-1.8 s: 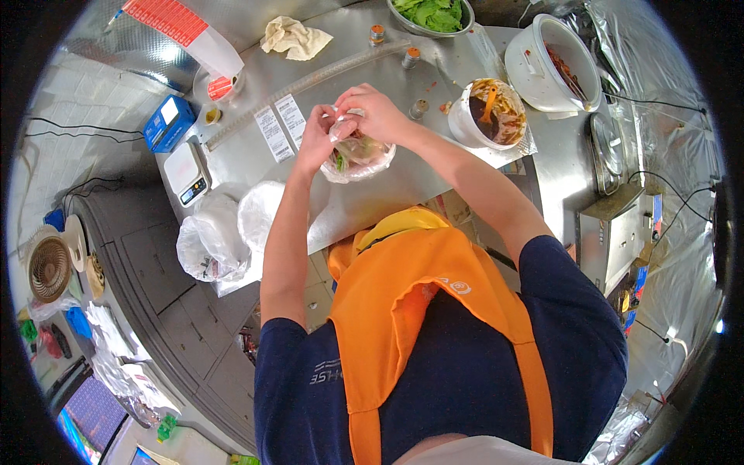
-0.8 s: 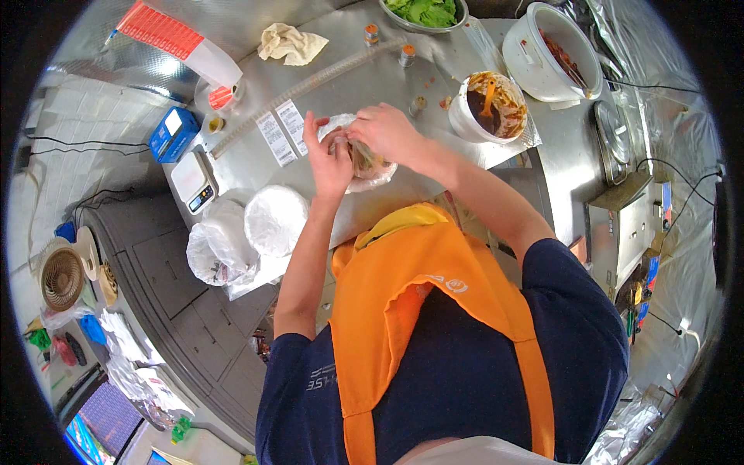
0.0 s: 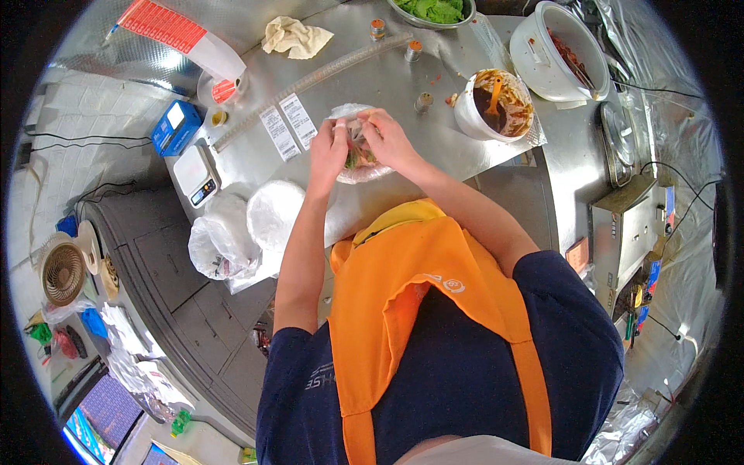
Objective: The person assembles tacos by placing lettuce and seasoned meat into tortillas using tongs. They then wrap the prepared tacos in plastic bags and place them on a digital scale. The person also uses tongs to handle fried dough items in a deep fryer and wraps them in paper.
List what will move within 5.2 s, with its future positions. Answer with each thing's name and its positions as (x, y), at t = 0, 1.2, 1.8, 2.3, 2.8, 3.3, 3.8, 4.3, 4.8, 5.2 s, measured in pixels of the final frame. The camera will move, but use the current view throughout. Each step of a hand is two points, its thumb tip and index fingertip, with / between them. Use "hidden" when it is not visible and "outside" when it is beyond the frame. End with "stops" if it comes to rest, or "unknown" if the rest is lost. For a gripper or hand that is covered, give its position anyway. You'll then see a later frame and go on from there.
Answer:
clear bag of meat and lettuce: (359, 151) (370, 151) (379, 149) (219, 224) (225, 243) (218, 242) (205, 257) hidden hidden hidden
white plastic carrier bag: (222, 241) (222, 241) (222, 241) (222, 241) (222, 241) (216, 264) (200, 284) (205, 277) (200, 282) (202, 273)
left hand: (338, 122)/(341, 127) (368, 141)/(372, 129) (364, 154)/(354, 141) (249, 229)/(194, 205) (237, 252)/(205, 241) (194, 259)/(189, 261) (181, 267)/(183, 263) (196, 241)/(203, 233) (196, 245)/(169, 234) (197, 256)/(191, 241)
right hand: (368, 121)/(365, 127) (371, 129)/(365, 114) (380, 141)/(374, 124) (234, 220)/(220, 206) (218, 234)/(217, 224) (228, 235)/(242, 219) (210, 238)/(213, 237) (198, 244)/(198, 238) (199, 231)/(200, 224) (214, 210)/(217, 209)

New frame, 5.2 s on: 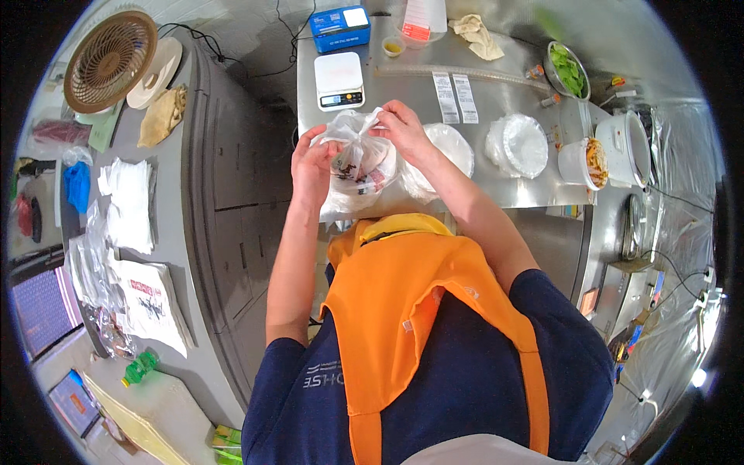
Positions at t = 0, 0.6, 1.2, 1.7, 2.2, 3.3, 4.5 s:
white plastic carrier bag: (359, 160) (359, 161) (362, 136) (389, 111) (389, 111) (359, 159) (352, 169)
strip of red stickers: (423, 16) (423, 16) (423, 16) outside outside (435, 15) (435, 15)
single red sticker: hidden hidden hidden hidden (438, 26) (422, 106) (339, 145)
left hand: (325, 146)/(323, 128) (310, 138)/(325, 125) (349, 104)/(343, 92) outside (420, 52)/(432, 46) (375, 135)/(370, 119) (331, 141)/(334, 146)
right hand: (378, 114)/(377, 115) (373, 127)/(363, 111) (386, 131)/(390, 107) (457, 89)/(452, 81) (442, 39)/(443, 30) (436, 102)/(431, 104) (345, 149)/(347, 131)

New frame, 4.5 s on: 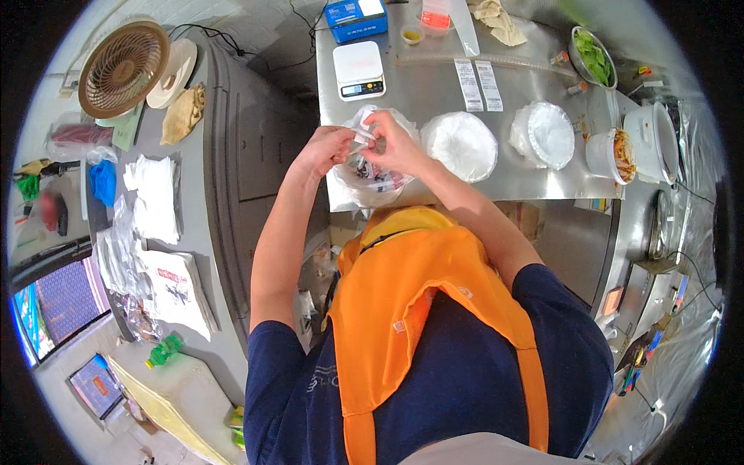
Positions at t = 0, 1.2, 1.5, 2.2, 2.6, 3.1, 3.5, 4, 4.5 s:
white plastic carrier bag: (374, 160) (381, 149) (381, 149) (381, 149) (378, 152) (245, 291) (166, 434) (201, 451) hidden
single red sticker: (362, 136) (363, 137) (362, 143) (368, 139) (342, 127) hidden hidden hidden hidden
printed order receipt: (488, 86) (457, 44) (357, 19) (365, 57) (375, 98) (200, 323) hidden hidden hidden
left hand: (353, 132)/(357, 137) (361, 147)/(363, 146) (361, 152)/(363, 153) (369, 145)/(371, 146) (342, 132)/(343, 131) (164, 343)/(161, 332) (130, 455)/(132, 455) outside (106, 392)/(87, 391)
right hand: (367, 140)/(369, 122) (458, 40)/(460, 42) (366, 23)/(365, 13) (356, 26)/(362, 19) (369, 108)/(355, 96) (207, 204)/(194, 187) (217, 343)/(220, 340) (248, 327)/(251, 324) (293, 351)/(292, 341)

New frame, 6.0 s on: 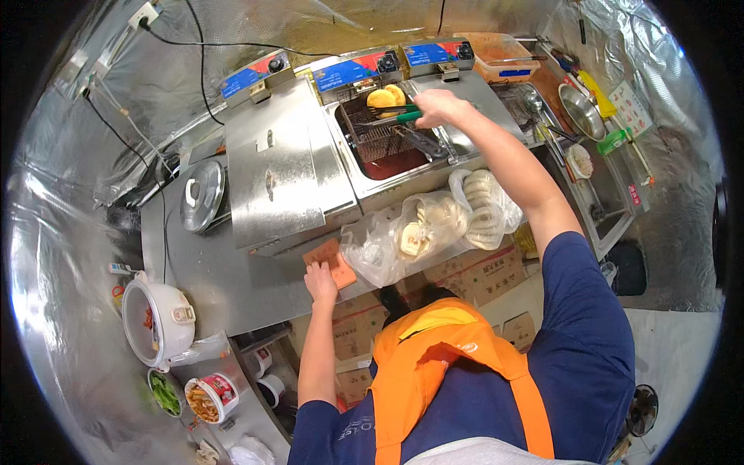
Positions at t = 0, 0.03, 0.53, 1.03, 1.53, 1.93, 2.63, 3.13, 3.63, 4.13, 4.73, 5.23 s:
green-handled metal tongs: (395, 115) (388, 120) (398, 103) (414, 104) (402, 105) (404, 97) (380, 267) (374, 268) (379, 259) (379, 252) (381, 276) (361, 276)
golden fried bun: (395, 94) (395, 94) (395, 94) (395, 97) (391, 98) (347, 76) (335, 254) (342, 257) (338, 246) (318, 256) (351, 283) (341, 290)
golden fried bun: (380, 101) (380, 104) (389, 110) (381, 118) (381, 118) (381, 118) (381, 118) (381, 118) (381, 118) (381, 118) hidden hidden
orange paper sleeve: (330, 265) (330, 265) (330, 265) (330, 265) (330, 265) (329, 264) (325, 269) (337, 263) (338, 257) (318, 266) (346, 289) (331, 294)
left hand: (326, 272)/(325, 264) (326, 271)/(325, 262) (319, 266)/(320, 264) (324, 268)/(324, 264) (327, 268)/(325, 264) (319, 264)/(318, 263) (364, 266)/(318, 238) (366, 278)/(318, 243) (365, 265)/(317, 226) (344, 261)/(298, 238) (349, 284)/(339, 259) (336, 296)/(323, 266)
right hand: (418, 124)/(427, 114) (413, 125)/(422, 116) (415, 112)/(430, 104) (437, 105)/(426, 99) (420, 109)/(422, 102) (445, 125)/(435, 113) (414, 280)/(413, 274) (394, 277)/(401, 277) (402, 270)/(405, 267) (421, 277)/(432, 272) (412, 295)/(431, 291) (385, 285)/(404, 279)

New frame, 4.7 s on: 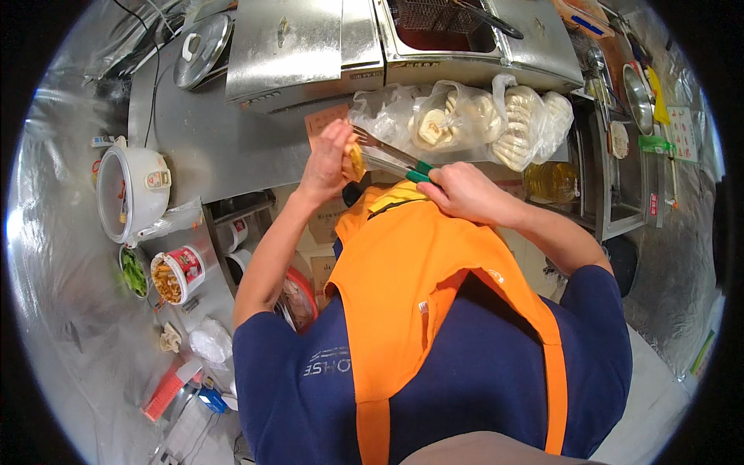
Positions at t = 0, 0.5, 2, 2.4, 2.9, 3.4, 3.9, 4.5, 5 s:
green-handled metal tongs: (393, 157) (370, 150) outside (460, 35) (400, 141) (391, 144) (381, 137) (362, 157) (355, 160)
golden fried bun: (355, 159) (340, 166) (250, 136) stops
golden fried bun: hidden hidden outside (389, 9) (363, 128) (354, 136) (320, 127) (322, 148) (312, 146)
orange paper sleeve: (348, 163) (330, 164) (239, 150) stops
orange paper sleeve: (325, 122) (325, 122) (325, 122) (327, 132) (340, 115) (348, 133) (317, 129) (317, 154) (307, 155)
left hand: (351, 160)/(348, 128) (333, 172)/(327, 132) (332, 142)/(331, 130) (332, 140)/(330, 134) (339, 141)/(337, 128) (366, 156)/(337, 103) (344, 142)/(303, 105) (328, 169)/(315, 123) (324, 169)/(296, 124)
right hand: (424, 189)/(444, 192) (396, 168)/(418, 168) (488, 7)/(503, 10) (524, 73)/(510, 55) (431, 155)/(434, 157) (420, 160)/(420, 150) (421, 174)/(438, 177) (391, 179)/(410, 179) (381, 182)/(400, 175)

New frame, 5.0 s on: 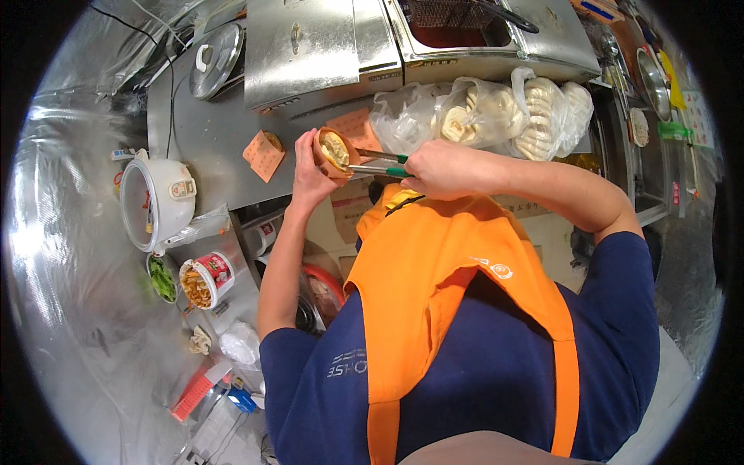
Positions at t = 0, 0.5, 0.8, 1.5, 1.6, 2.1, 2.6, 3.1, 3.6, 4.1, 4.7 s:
green-handled metal tongs: (379, 163) (362, 157) (360, 164) (352, 152) (342, 150) (297, 149) (290, 157) (284, 158) (282, 160) (300, 144) (334, 172)
golden fried bun: (273, 142) (273, 142) (273, 142) (273, 142) (272, 144) (264, 143) (259, 153) (254, 158) (254, 157) (249, 155) (247, 156)
golden fried bun: (335, 150) (312, 151) (314, 167) (305, 164) (304, 164) stops
orange paper sleeve: (263, 156) (263, 156) (263, 156) (263, 156) (262, 151) (259, 148) (260, 159) (255, 166) (255, 167) (243, 170) (237, 170)
orange paper sleeve: (331, 160) (318, 161) (318, 175) (295, 170) (291, 176) (291, 176) (291, 176) (291, 176) (291, 176) (291, 176) (298, 175)
left hand: (348, 172)/(317, 129) (343, 171)/(299, 131) (340, 190)/(301, 142) (305, 178)/(278, 139) (289, 169)/(261, 134) (270, 164)/(252, 123) (275, 171)/(252, 130) (265, 175)/(245, 133) (267, 176)/(244, 135) (261, 167)/(226, 137) (320, 191)/(288, 149)
right hand: (406, 183)/(425, 175) (405, 177)/(406, 159) (388, 180)/(391, 166) (374, 171)/(373, 163) (368, 169)/(367, 160) (318, 163)/(318, 152) (308, 170)/(311, 165) (303, 167)/(305, 160) (302, 169)/(302, 165) (322, 159)/(323, 152) (360, 181)/(361, 179)

